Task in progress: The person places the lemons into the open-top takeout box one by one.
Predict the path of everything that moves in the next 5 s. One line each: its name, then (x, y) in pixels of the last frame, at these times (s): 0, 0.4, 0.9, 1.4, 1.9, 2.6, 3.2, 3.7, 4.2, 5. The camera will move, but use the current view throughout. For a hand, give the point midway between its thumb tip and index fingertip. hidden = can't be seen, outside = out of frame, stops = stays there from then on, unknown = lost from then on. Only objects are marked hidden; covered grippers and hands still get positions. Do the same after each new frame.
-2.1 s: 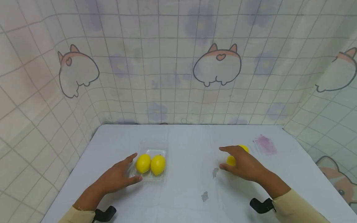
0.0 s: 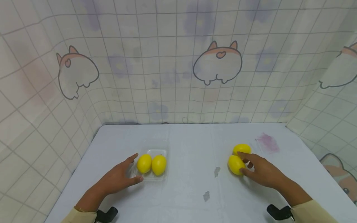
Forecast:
yellow lemon: (236, 165) (233, 166) (229, 169) (223, 167) (220, 166) (206, 158) (195, 151) (190, 149) (185, 146) (175, 145)
right hand: (235, 161) (232, 164) (227, 168) (222, 165) (216, 162) (203, 155) (192, 149) (188, 147) (183, 145) (173, 143)

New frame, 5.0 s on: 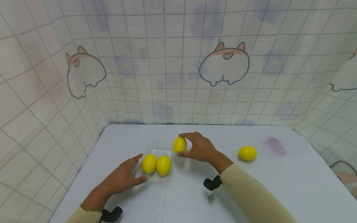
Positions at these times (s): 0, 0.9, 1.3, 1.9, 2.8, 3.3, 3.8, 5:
yellow lemon: (180, 146) (170, 145) (165, 145) (160, 147) stops
right hand: (178, 144) (168, 143) (163, 143) (159, 144) (159, 146) (162, 146) (166, 153) (203, 151)

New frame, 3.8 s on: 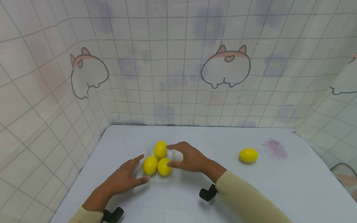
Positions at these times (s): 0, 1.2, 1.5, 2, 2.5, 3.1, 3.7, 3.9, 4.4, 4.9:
right hand: (167, 154) (204, 152) (212, 152) (227, 149) (240, 148) (247, 149) (245, 151) (244, 151) (243, 151) (241, 151)

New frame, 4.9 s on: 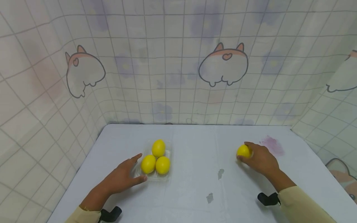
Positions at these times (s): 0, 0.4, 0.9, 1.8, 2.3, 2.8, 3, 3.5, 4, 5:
yellow lemon: (244, 152) (242, 152) (233, 149) (219, 143) (211, 142) (202, 142) (199, 142) (191, 142) (182, 143) (169, 145)
right hand: (238, 149) (236, 149) (228, 147) (215, 142) (207, 141) (198, 141) (196, 140) (187, 141) (179, 142) (166, 144)

